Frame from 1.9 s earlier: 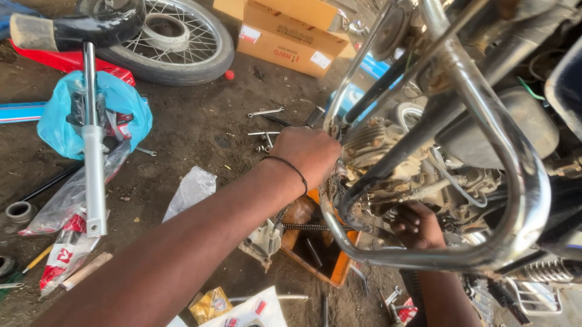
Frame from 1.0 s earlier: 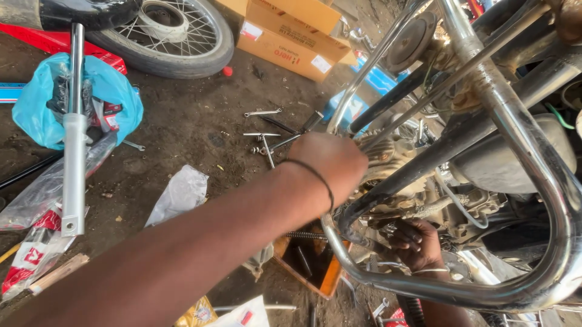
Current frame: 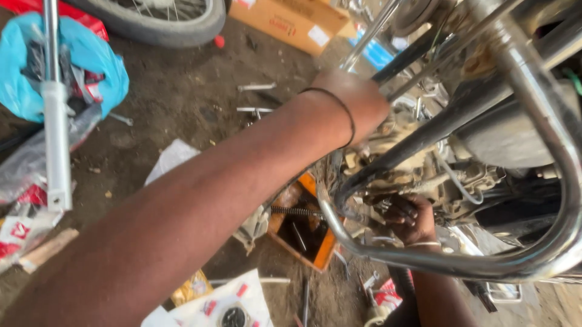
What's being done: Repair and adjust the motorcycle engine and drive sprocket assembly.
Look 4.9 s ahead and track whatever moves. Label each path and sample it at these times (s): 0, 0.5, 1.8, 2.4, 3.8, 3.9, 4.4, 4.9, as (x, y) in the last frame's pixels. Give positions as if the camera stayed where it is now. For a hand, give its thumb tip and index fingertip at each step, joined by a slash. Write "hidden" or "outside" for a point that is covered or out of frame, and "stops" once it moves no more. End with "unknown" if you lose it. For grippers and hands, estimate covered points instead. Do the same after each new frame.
left hand: (354, 153)/(352, 129) (356, 149)/(350, 133) (342, 141)/(341, 124) (352, 152)/(338, 135) (341, 157)/(330, 152) (342, 157)/(330, 152) (350, 167)/(325, 162) (334, 197)/(304, 203)

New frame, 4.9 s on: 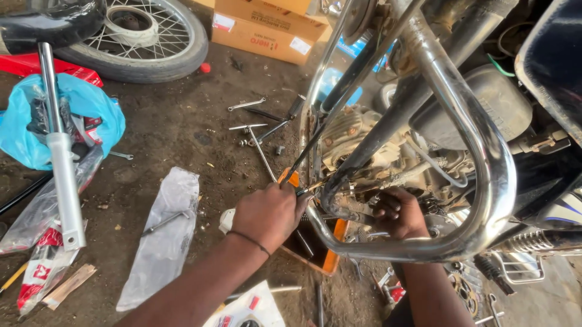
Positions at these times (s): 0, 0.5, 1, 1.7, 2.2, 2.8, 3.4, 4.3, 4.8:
left hand: (308, 199)/(283, 208) (306, 205)/(282, 213) (308, 205)/(283, 212) (306, 205)/(285, 211) (300, 208)/(287, 210) (291, 212)/(286, 204) (296, 208)/(286, 204) stops
right hand: (386, 188)/(398, 204) (388, 191)/(386, 199) (351, 197)/(352, 181) (371, 168)/(343, 174) (369, 179)/(353, 170) (372, 176)/(352, 173) (354, 191)/(360, 165) (384, 201)/(380, 198) (383, 193)/(392, 208)

